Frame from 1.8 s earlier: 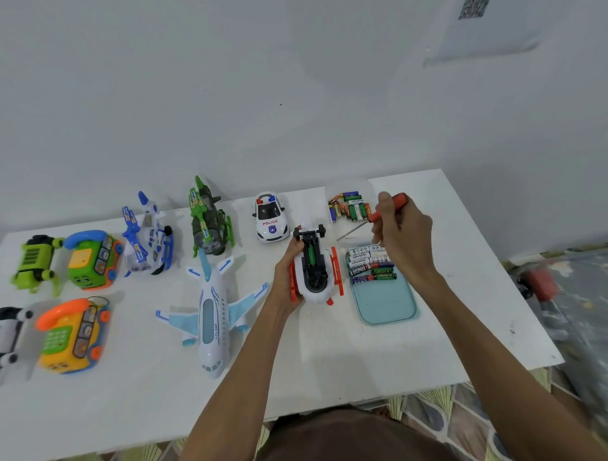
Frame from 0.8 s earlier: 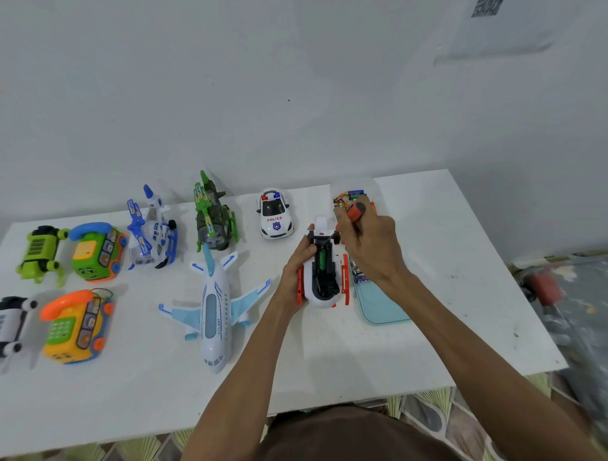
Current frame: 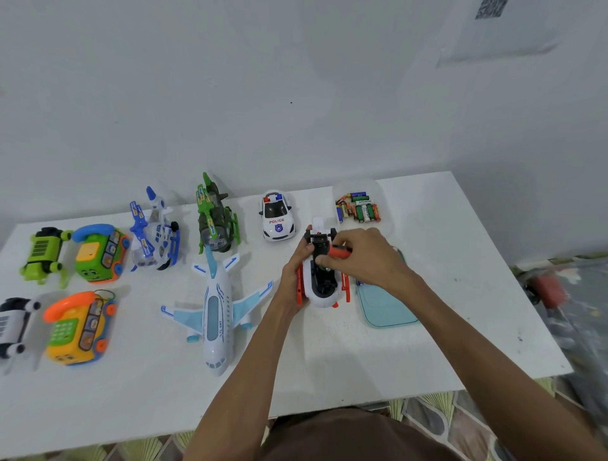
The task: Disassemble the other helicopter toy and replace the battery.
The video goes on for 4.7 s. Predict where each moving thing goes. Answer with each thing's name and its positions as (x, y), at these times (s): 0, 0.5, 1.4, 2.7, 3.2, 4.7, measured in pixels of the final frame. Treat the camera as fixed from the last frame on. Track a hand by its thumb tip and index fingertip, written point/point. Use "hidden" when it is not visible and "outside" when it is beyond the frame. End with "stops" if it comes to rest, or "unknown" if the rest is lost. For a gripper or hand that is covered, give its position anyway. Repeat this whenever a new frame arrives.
red and white toy helicopter: (323, 275) (319, 272) (320, 273) (311, 269) (314, 270) (318, 273)
red-handled screwdriver: (337, 252) (378, 234) (401, 269) (346, 275) stops
left hand: (315, 246)/(322, 238) (315, 244)/(326, 247) (313, 248)/(328, 253) (311, 245)/(310, 239) (310, 249)/(316, 241) (313, 247)/(316, 241)
right hand: (317, 257)/(334, 256) (368, 247)/(369, 242) (397, 279)/(403, 274) (348, 235)/(349, 236) (370, 217)/(361, 207) (316, 249)/(318, 245)

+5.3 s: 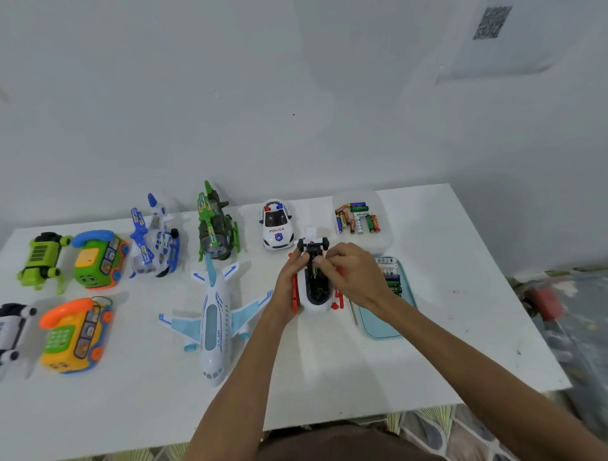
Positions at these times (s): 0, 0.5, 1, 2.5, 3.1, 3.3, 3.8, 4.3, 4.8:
white battery: hidden hidden (354, 217) (314, 266) stops
red battery: (376, 223) (376, 223) (376, 223) (376, 223) (376, 223) (376, 223) (376, 223) (354, 242) (322, 233)
right hand: (319, 258)/(322, 267) (361, 227)/(363, 220) (358, 217)/(361, 215) (329, 250)/(324, 252) (383, 231)/(371, 223) (376, 231)/(368, 225) (375, 235)/(371, 234) (371, 245)/(363, 244) (341, 248)/(332, 232)

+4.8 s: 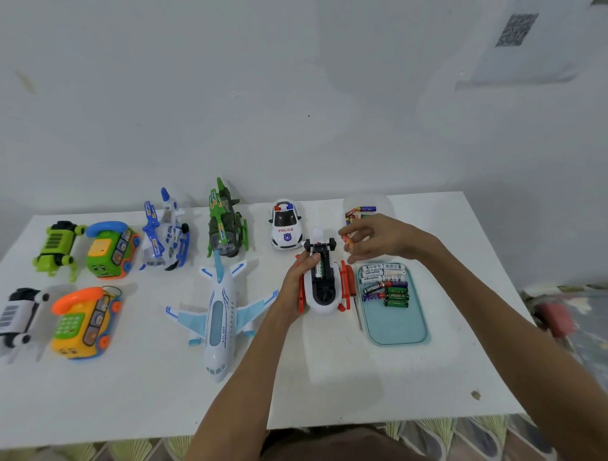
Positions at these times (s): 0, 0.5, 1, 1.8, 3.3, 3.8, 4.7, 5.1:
red and white toy helicopter: (323, 280) (323, 280) (324, 282) (324, 282) (324, 284) (320, 282) (316, 260) (312, 256)
red battery: (347, 240) (331, 260) (321, 258) (327, 263) hidden hidden hidden hidden
left hand: (322, 259)/(326, 255) (319, 255)/(325, 252) (318, 257)/(323, 254) (322, 259)/(327, 253) (324, 258)/(325, 256) (314, 258)/(326, 261) (297, 236)/(315, 240) (295, 230)/(312, 241)
right hand: (350, 252)/(341, 235) (327, 266)/(332, 260) (313, 271)/(333, 266) (321, 273)/(333, 266) (323, 249)/(329, 252) (317, 256)/(325, 248) (331, 236)/(316, 254) (307, 236)/(309, 241)

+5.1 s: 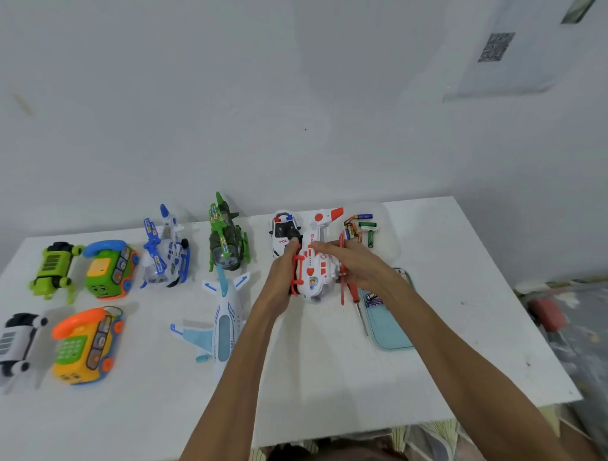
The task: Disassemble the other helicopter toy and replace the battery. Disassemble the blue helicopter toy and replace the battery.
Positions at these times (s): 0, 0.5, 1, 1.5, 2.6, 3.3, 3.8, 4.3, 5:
red and white toy helicopter: (316, 265) (292, 259) (172, 295) (132, 330) (132, 350) stops
blue and white toy helicopter: (165, 255) (165, 255) (165, 255) (165, 255) (165, 255) (163, 249) (186, 206) (269, 242) (308, 256)
black battery cover of the blue helicopter: hidden hidden hidden hidden hidden hidden hidden (256, 243) (309, 243)
left hand: (297, 241)/(315, 250) (283, 240)/(292, 243) (150, 273)/(160, 269) (108, 311)/(134, 312) (116, 278)/(123, 271) (138, 246)/(153, 248) (148, 218)/(166, 220) (262, 240)/(259, 229) (296, 255)/(297, 231)
right hand: (311, 246)/(312, 251) (302, 229)/(294, 245) (161, 264)/(159, 272) (120, 303)/(126, 308) (138, 279)/(159, 275) (133, 254)/(170, 247) (178, 215)/(168, 217) (293, 247)/(290, 250) (315, 253)/(319, 246)

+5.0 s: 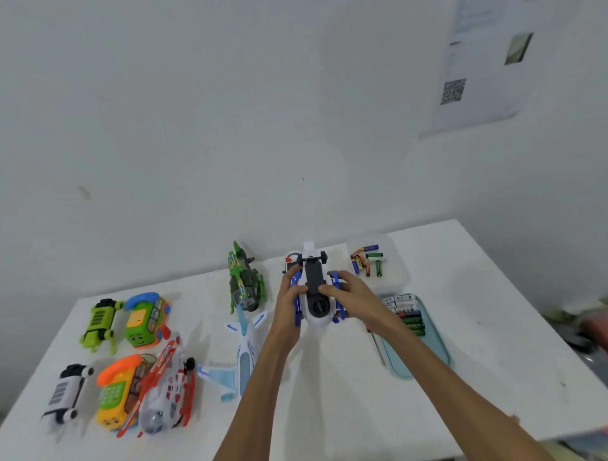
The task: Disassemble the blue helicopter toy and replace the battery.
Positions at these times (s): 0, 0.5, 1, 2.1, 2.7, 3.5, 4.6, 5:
blue and white toy helicopter: (316, 290) (312, 302) (316, 311) (313, 312) stops
red-handled screwdriver: (374, 342) (374, 342) (351, 302) (334, 281) (324, 280) (320, 281) (316, 279) (323, 276)
black battery cover of the blue helicopter: (314, 277) (305, 291) (310, 301) stops
left hand: (305, 289)/(303, 267) (306, 284)/(306, 283) (312, 291)/(308, 288) (308, 297)/(306, 293) (312, 299)/(307, 293) (289, 281)/(309, 288) (297, 288)/(308, 297) (296, 286)/(306, 295)
right hand: (320, 285)/(324, 278) (348, 281)/(349, 286) (348, 305)/(354, 298) (341, 281)/(334, 275) (330, 266)/(337, 280) (323, 266)/(333, 264) (318, 262)/(324, 262) (318, 272)/(318, 255)

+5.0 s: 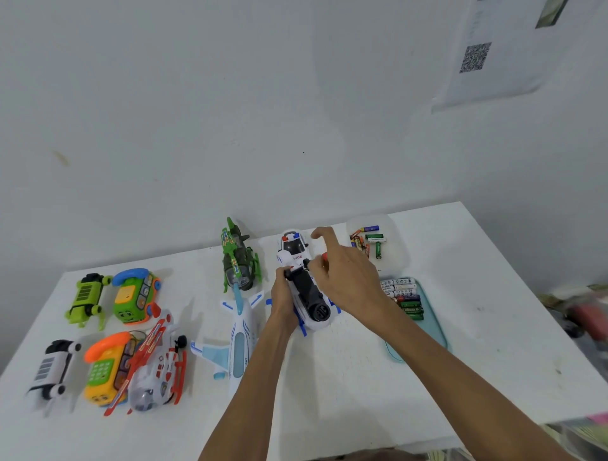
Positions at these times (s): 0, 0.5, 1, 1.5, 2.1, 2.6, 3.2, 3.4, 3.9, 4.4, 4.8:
red-handled screwdriver: (323, 258) (317, 263) (329, 253) (325, 256) (326, 253) (322, 247) (330, 253) (328, 256) (329, 239) (325, 239) (332, 246)
black battery cover of the blue helicopter: (304, 285) (303, 286) (305, 286) (303, 285) (304, 285) (305, 287) (305, 288) (304, 288) (307, 291) (306, 300) (311, 313)
right hand: (317, 253)/(318, 235) (313, 246)/(325, 225) (316, 250)/(317, 248) (318, 247)/(318, 248) (314, 244)/(316, 238) (321, 248)/(326, 244) (331, 253)/(333, 244) (329, 257)/(332, 248) (331, 237)/(333, 235) (323, 237)/(325, 238) (334, 236)/(333, 243)

